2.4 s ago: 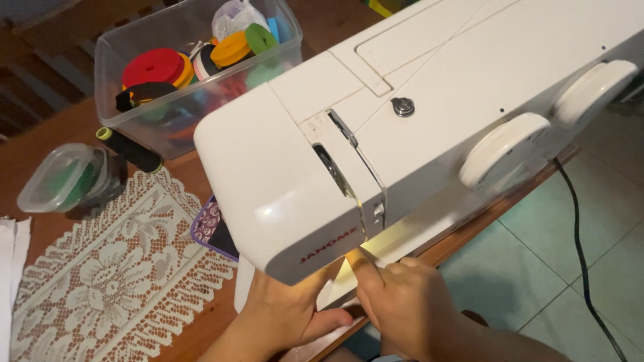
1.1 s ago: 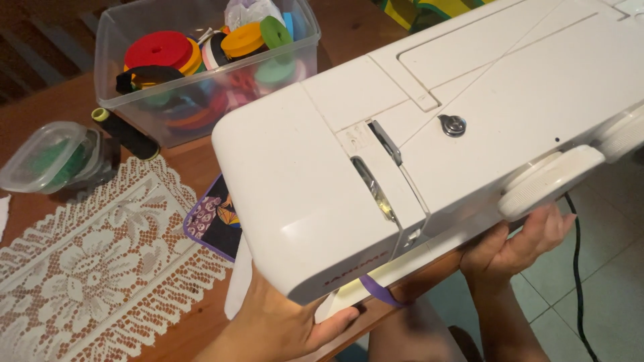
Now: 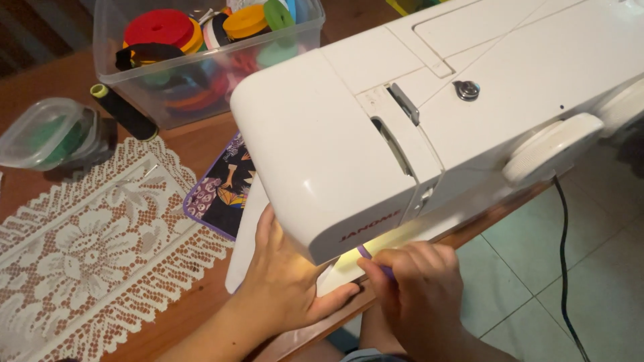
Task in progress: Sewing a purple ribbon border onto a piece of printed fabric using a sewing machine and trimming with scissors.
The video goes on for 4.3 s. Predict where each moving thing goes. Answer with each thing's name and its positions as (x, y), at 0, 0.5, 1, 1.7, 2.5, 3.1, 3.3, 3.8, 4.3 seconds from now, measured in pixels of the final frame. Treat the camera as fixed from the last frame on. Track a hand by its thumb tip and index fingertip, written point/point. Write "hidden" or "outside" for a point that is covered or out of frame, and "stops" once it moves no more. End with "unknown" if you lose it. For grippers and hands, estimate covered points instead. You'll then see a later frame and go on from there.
printed black and white fabric with purple trim: (240, 201) (237, 209) (234, 211) (222, 203) (214, 203) (220, 202) stops
left hand: (357, 285)/(349, 239) (355, 285)/(352, 244) (359, 283)/(360, 240) (362, 285)/(366, 239) (360, 287)/(358, 238) (364, 285)/(349, 254) (362, 287)/(347, 253) (359, 287)/(347, 250) (357, 290)/(347, 244)
right hand: (364, 261)/(382, 263) (368, 273)/(371, 263) (374, 275)/(377, 264) (381, 290)/(381, 268) (381, 287)/(374, 258) (375, 278)/(371, 248) (374, 276)/(370, 246) (375, 270)/(370, 246) (373, 269)/(363, 248)

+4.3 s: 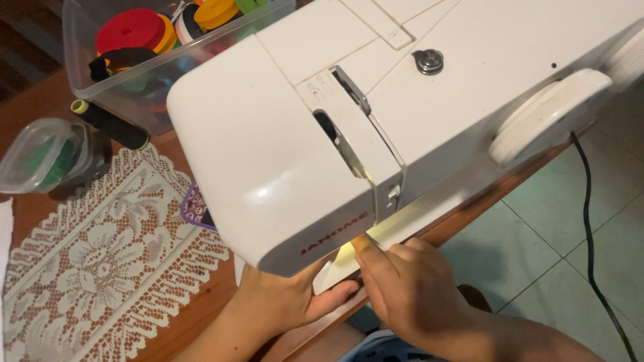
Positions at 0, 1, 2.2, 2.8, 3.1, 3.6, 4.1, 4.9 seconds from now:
left hand: (353, 284)/(339, 236) (352, 278)/(340, 226) (358, 282)/(339, 247) (355, 280)/(328, 257) (355, 279)/(332, 245) (339, 284)/(333, 242) (351, 280)/(332, 254) (355, 280)/(351, 233)
right hand: (370, 259)/(357, 238) (382, 273)/(375, 256) (381, 268)/(369, 248) (371, 260)/(360, 237) (371, 259)/(355, 235) (375, 267)/(358, 240) (377, 268)/(369, 240) (375, 276)/(377, 263)

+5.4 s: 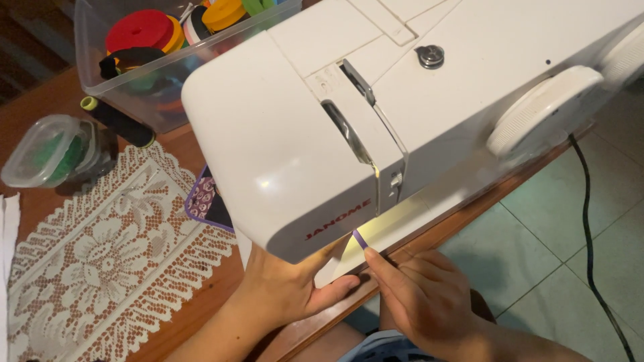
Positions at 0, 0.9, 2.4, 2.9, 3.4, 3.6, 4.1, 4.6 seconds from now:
left hand: (356, 277)/(349, 228) (356, 275)/(339, 246) (346, 274)/(328, 253) (357, 287)/(350, 231) (358, 291)/(352, 231) (358, 290)/(352, 232) (359, 290)/(352, 232) (354, 296)/(344, 237)
right hand: (373, 265)/(375, 250) (370, 258)/(362, 232) (374, 261)/(361, 231) (370, 273)/(372, 255) (372, 275)/(373, 256) (375, 270)/(372, 253) (368, 257)/(366, 240) (371, 255)/(361, 231)

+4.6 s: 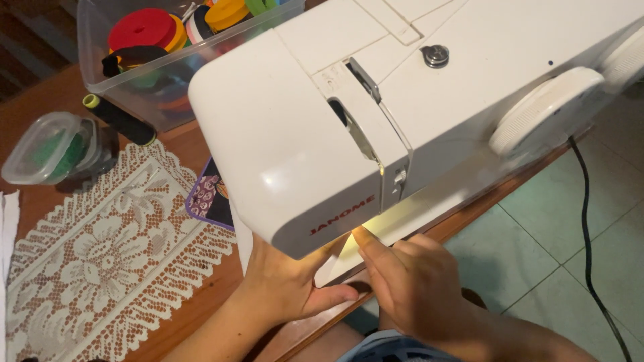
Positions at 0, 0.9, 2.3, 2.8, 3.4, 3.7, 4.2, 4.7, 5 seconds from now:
purple ribbon: hidden hidden (365, 245) (363, 240) (359, 233) hidden hidden hidden hidden
left hand: (355, 294)/(345, 235) (348, 296)/(340, 231) (357, 301)/(354, 228) (360, 298)/(354, 225) (359, 298)/(352, 228) (362, 297)/(349, 235) (356, 285)/(341, 234) (352, 278)/(338, 237) (352, 280)/(338, 234)
right hand: (372, 254)/(362, 230) (375, 247)/(364, 243) (386, 278)/(377, 259) (382, 269)/(376, 250) (373, 263)/(367, 238) (372, 257)/(362, 231) (369, 252)/(355, 230) (355, 243)/(360, 236) (366, 247)/(361, 227)

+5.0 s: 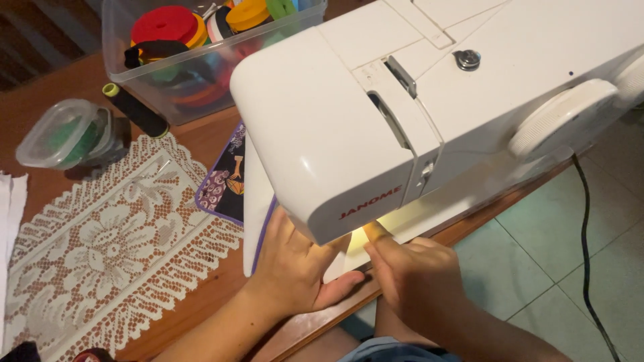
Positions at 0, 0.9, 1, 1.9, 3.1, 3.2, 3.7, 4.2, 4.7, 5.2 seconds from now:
printed black and white fabric with purple trim: (241, 191) (240, 193) (241, 193) (241, 192) (243, 191) (242, 190) (243, 183) (270, 186) (274, 177) (212, 227)
purple ribbon: hidden (377, 242) (376, 242) (371, 233) hidden hidden hidden hidden (359, 223) (358, 225)
left hand: (362, 276)/(350, 232) (370, 282)/(367, 226) (372, 283)/(368, 225) (370, 286)/(366, 223) (363, 281)/(351, 234) (362, 282)/(351, 234) (328, 250)/(308, 251) (259, 172)/(267, 161) (244, 172)/(215, 159) (169, 234)/(157, 217)
right hand: (373, 247)/(370, 227) (395, 273)/(388, 254) (398, 273)/(388, 254) (395, 268)/(382, 240) (382, 259)/(370, 227) (385, 259)/(370, 229) (380, 249)/(373, 233) (384, 246)/(390, 250) (389, 239)/(368, 210) (387, 243)/(369, 217)

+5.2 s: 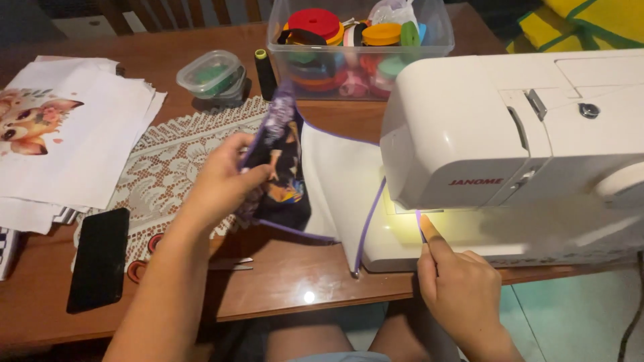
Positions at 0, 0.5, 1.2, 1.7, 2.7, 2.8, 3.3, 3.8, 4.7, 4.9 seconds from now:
printed black and white fabric with purple trim: (307, 176) (251, 211) (237, 216) (237, 216) (237, 216) (237, 216) (243, 206) (247, 206) stops
purple ribbon: (420, 221) (419, 221) (420, 238) stops
red and black scissors: (206, 264) (206, 264) (206, 264) (162, 291) (205, 328) (230, 332) (300, 266) (248, 229) (262, 216) (263, 215)
left hand: (271, 169)/(267, 153) (187, 201)/(180, 179) (186, 279)/(177, 266) (182, 306)/(182, 278) (215, 332)/(244, 318) (230, 342)/(260, 331) (247, 259)/(250, 253) (235, 256)/(249, 248) (237, 242)/(246, 245) (216, 249)/(224, 254)
right hand: (433, 251)/(425, 224) (436, 246)/(427, 218) (424, 302)/(411, 279) (284, 325)/(276, 313) (275, 355)/(268, 347) (291, 355)/(294, 351) (325, 290)/(307, 276) (274, 248)/(278, 238) (274, 245)/(281, 234) (274, 246)/(283, 233)

